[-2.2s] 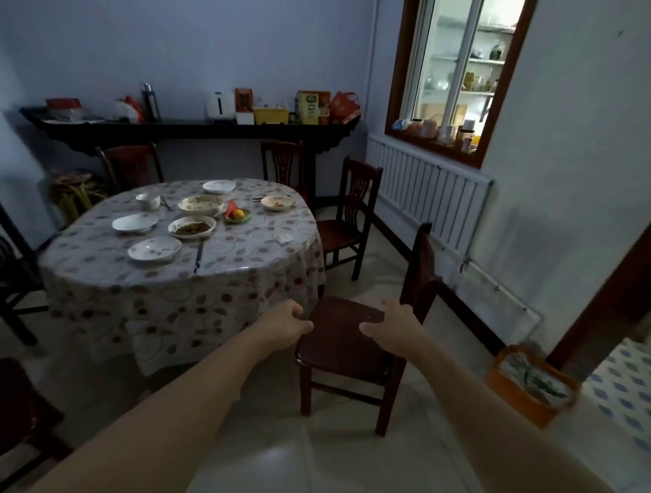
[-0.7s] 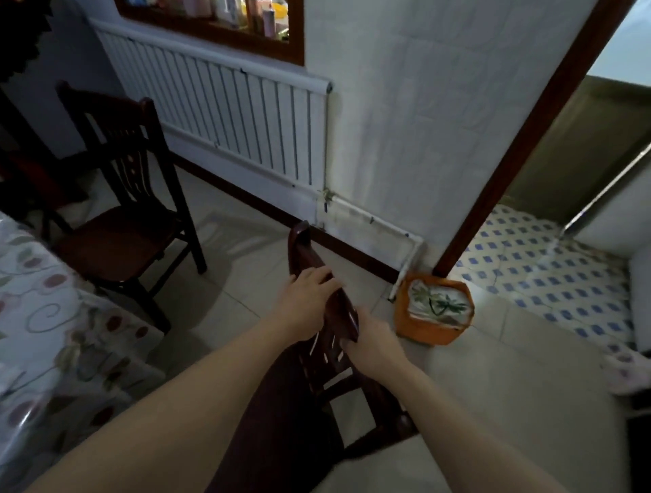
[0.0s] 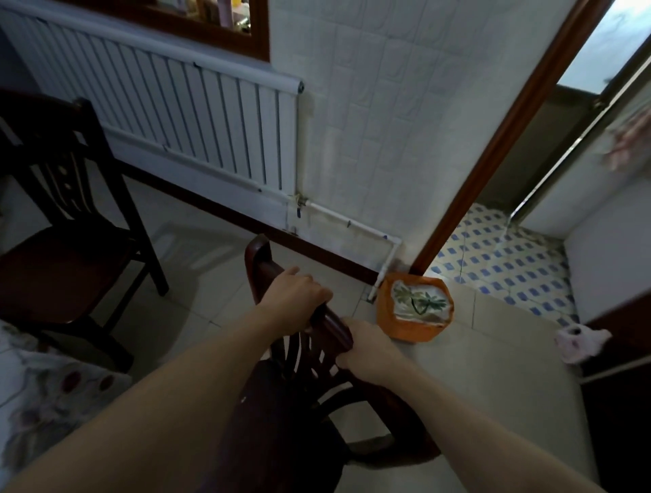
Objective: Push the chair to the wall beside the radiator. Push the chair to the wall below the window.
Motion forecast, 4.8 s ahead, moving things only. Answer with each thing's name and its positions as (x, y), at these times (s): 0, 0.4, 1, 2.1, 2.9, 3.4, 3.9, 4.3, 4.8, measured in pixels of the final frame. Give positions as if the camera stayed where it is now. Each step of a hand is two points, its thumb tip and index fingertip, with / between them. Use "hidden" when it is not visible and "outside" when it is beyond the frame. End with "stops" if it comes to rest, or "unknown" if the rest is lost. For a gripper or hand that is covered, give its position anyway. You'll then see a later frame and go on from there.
dark red wooden chair: (305, 386) (288, 371) (313, 285) (343, 207) (351, 203) (341, 200) (341, 200) (341, 200) hidden
left hand: (312, 317)/(318, 305) (281, 292)/(291, 282) (307, 198)/(316, 191) (347, 125)/(350, 122) (358, 125)/(360, 118) (339, 135)/(336, 117) (253, 148)/(242, 130) (150, 179)/(125, 157) (85, 162)/(58, 135)
right hand: (336, 356)/(327, 331) (312, 328)/(302, 309) (341, 220)/(329, 211) (373, 136)/(368, 135) (377, 134)/(378, 126) (354, 134)/(352, 119) (280, 146)/(279, 129) (192, 170)/(189, 149) (116, 150)/(108, 126)

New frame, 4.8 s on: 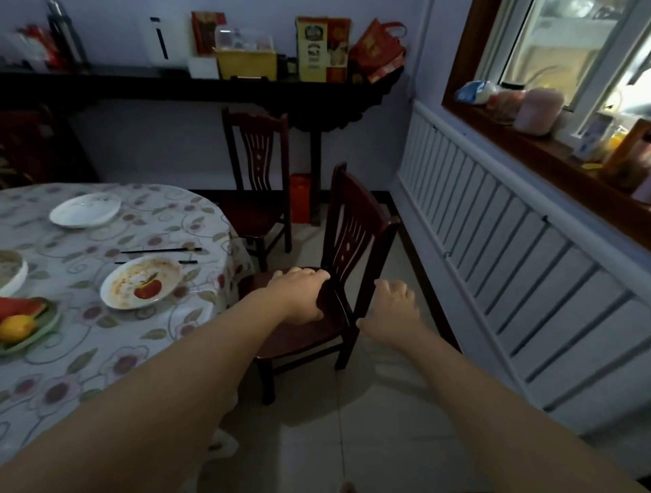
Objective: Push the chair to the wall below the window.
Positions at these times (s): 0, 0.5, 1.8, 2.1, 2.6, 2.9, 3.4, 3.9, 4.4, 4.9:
dark red wooden chair: (328, 295) (328, 295) (336, 274) (357, 271) (414, 288) (447, 302) (464, 314) (464, 315) (463, 321) (463, 321)
left hand: (323, 311)/(329, 269) (348, 234)/(353, 206) (364, 198)/(368, 197) (382, 195)/(385, 193) (461, 213)/(466, 212) (515, 224)/(517, 224) (544, 238)/(549, 238) (542, 232)/(551, 233) (530, 230)/(557, 225) (457, 216)/(474, 202)
right hand: (356, 319)/(376, 283) (373, 238)/(381, 219) (366, 212)/(372, 205) (383, 209)/(392, 202) (467, 230)/(476, 222) (526, 249)/(531, 239) (551, 260)/(560, 253) (551, 257)/(568, 249) (535, 259)/(571, 243) (478, 235)/(496, 217)

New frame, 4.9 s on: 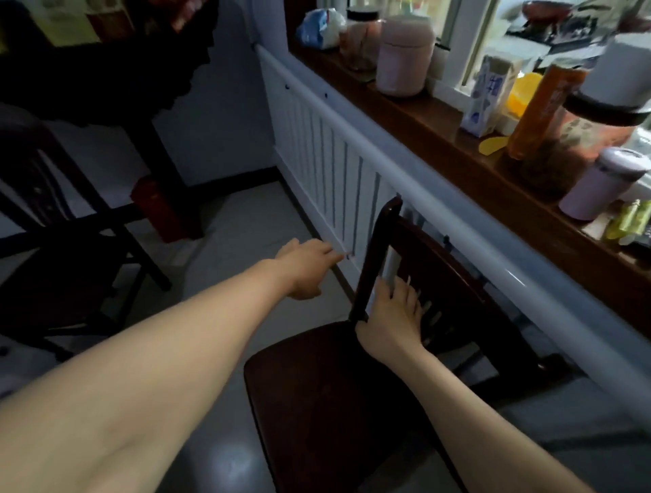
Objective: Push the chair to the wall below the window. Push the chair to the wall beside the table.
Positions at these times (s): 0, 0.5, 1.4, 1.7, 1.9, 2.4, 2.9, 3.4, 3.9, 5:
dark red wooden chair: (61, 254) (61, 254) (61, 254) (61, 254) (61, 254) (61, 254) (61, 254) outside outside (121, 142)
left hand: (322, 287)/(344, 248) (127, 311)/(141, 262) outside outside outside outside outside outside outside (146, 109)/(149, 111)
right hand: (358, 319)/(380, 272) (174, 331)/(195, 277) outside outside outside outside outside (9, 137)/(6, 129) (13, 144)/(16, 136) (152, 135)/(153, 125)

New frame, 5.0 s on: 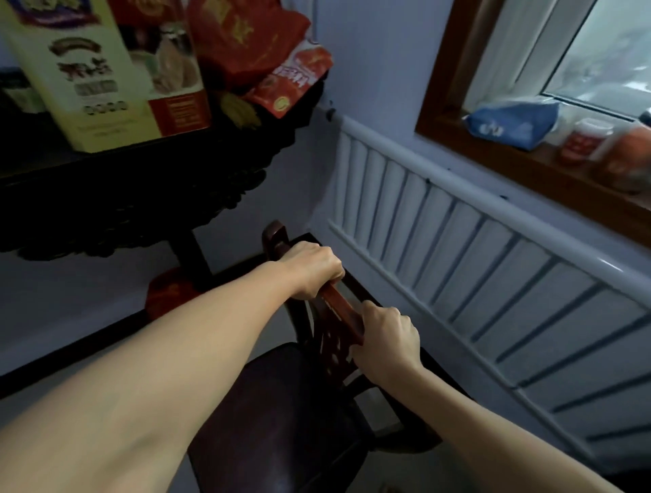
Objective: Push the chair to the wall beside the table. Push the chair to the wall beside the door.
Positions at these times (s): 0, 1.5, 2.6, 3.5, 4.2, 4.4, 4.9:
dark red wooden chair: (315, 371) (454, 299) (480, 301) (477, 306) (477, 306) hidden hidden
left hand: (312, 275)/(326, 283) (496, 239)/(494, 220) (502, 239)/(505, 216) (377, 274)/(361, 234) outside outside outside
right hand: (356, 336)/(363, 323) (516, 260)/(531, 236) (504, 275)/(531, 236) (401, 291)/(393, 258) (57, 461)/(46, 408) outside outside

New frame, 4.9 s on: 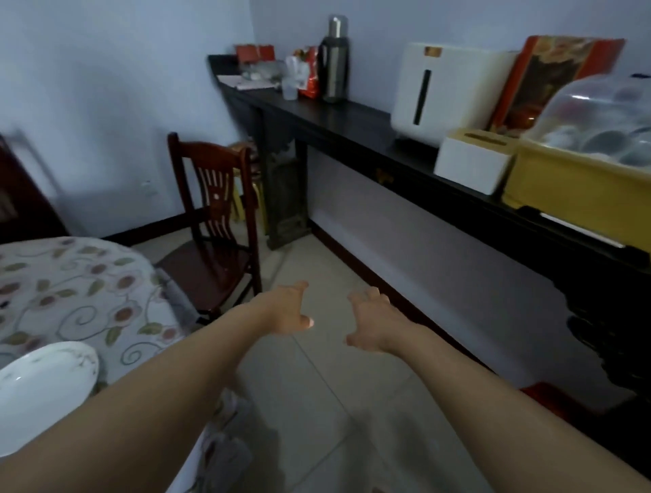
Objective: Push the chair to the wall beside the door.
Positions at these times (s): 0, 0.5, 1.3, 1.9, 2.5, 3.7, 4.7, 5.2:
dark red wooden chair: (214, 244) (214, 244) (214, 244) (214, 244) (221, 228) (179, 196) (178, 161) (180, 157)
left hand: (315, 316)/(305, 275) (301, 251)/(289, 225) (234, 188)/(226, 166) (220, 157)/(213, 140) (208, 155)/(210, 148) (147, 127)/(149, 122) (147, 102)/(147, 100) (156, 102)/(154, 100)
right hand: (343, 337)/(349, 296) (337, 252)/(329, 226) (256, 177)/(251, 153) (234, 149)/(228, 137) (217, 155)/(216, 151) (166, 124)/(161, 126) (164, 102)/(161, 105) (171, 102)/(170, 105)

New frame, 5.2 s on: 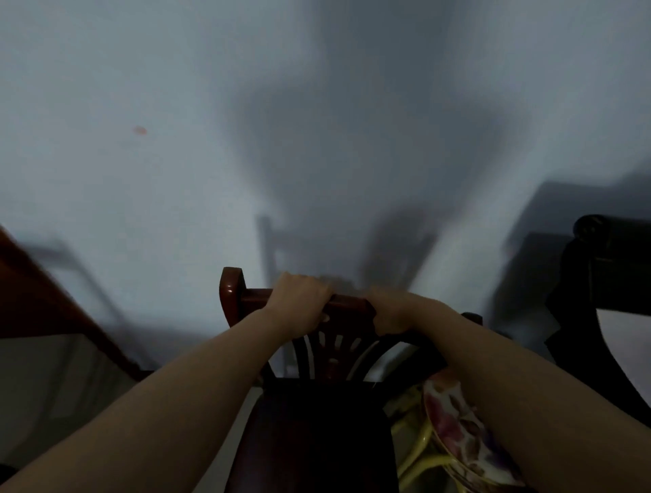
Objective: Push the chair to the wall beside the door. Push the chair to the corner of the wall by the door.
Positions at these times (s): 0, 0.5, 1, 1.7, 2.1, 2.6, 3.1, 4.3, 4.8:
dark red wooden chair: (325, 381) (333, 358) (332, 353) (330, 361) (326, 364) (326, 364) (326, 364) hidden hidden
left hand: (326, 310)/(324, 293) (343, 266)/(338, 245) (340, 260)/(335, 240) (327, 262)/(331, 242) (322, 274)/(325, 240) (280, 293)/(278, 252) (70, 378)/(63, 317) outside outside
right hand: (370, 324)/(362, 320) (374, 282)/(367, 273) (359, 262)/(372, 252) (359, 267)/(372, 257) (359, 284)/(369, 249) (315, 280)/(323, 247) (143, 353)/(152, 293) outside outside

